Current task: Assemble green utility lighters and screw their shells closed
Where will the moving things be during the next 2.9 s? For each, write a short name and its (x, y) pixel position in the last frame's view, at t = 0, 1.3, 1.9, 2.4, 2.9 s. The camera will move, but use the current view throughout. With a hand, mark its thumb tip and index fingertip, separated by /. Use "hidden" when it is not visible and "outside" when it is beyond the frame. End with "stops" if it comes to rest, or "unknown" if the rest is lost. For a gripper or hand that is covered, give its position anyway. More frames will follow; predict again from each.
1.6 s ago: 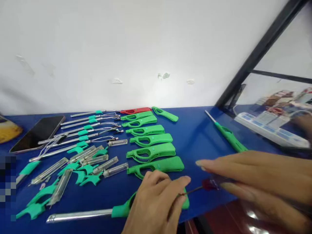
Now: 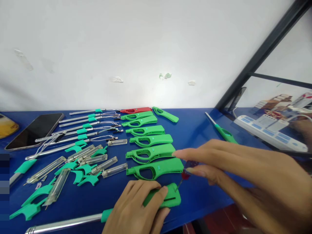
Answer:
small red and clear handled screwdriver: (187, 174) (191, 177) (192, 188) (189, 180) (193, 182)
left hand: (161, 203)/(167, 192) (162, 202)/(167, 188) (162, 203)/(168, 189) (172, 204)/(173, 188) (163, 202)/(168, 190)
right hand: (196, 173)/(176, 163) (192, 173)/(184, 177) (206, 193)/(189, 178) (168, 200)/(175, 177) (176, 172)/(221, 180)

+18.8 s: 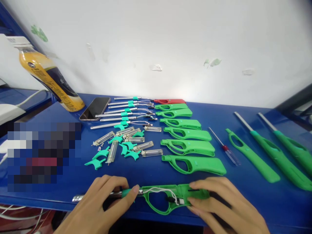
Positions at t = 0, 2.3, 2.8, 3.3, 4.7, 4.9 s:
open green lighter shell half: (176, 196) (183, 196) stops
metal lighter wand with teal collar and wires: (122, 194) (132, 187) (128, 188) stops
teal plastic trigger: (132, 155) (137, 165) (154, 181) (171, 197) (174, 198) (174, 198)
left hand: (98, 201)/(137, 188) (126, 166)/(129, 160) unknown

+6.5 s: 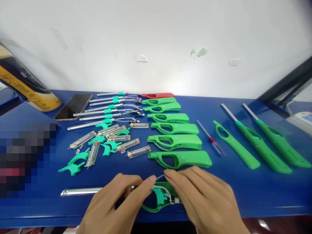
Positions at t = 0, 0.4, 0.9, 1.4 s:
left hand: (132, 193)/(150, 181) (128, 190)/(148, 189) (126, 200)/(147, 188) (130, 205)/(153, 188)
right hand: (177, 183)/(165, 171) (176, 200)/(174, 201) (178, 199)/(174, 205) (178, 198)/(173, 202)

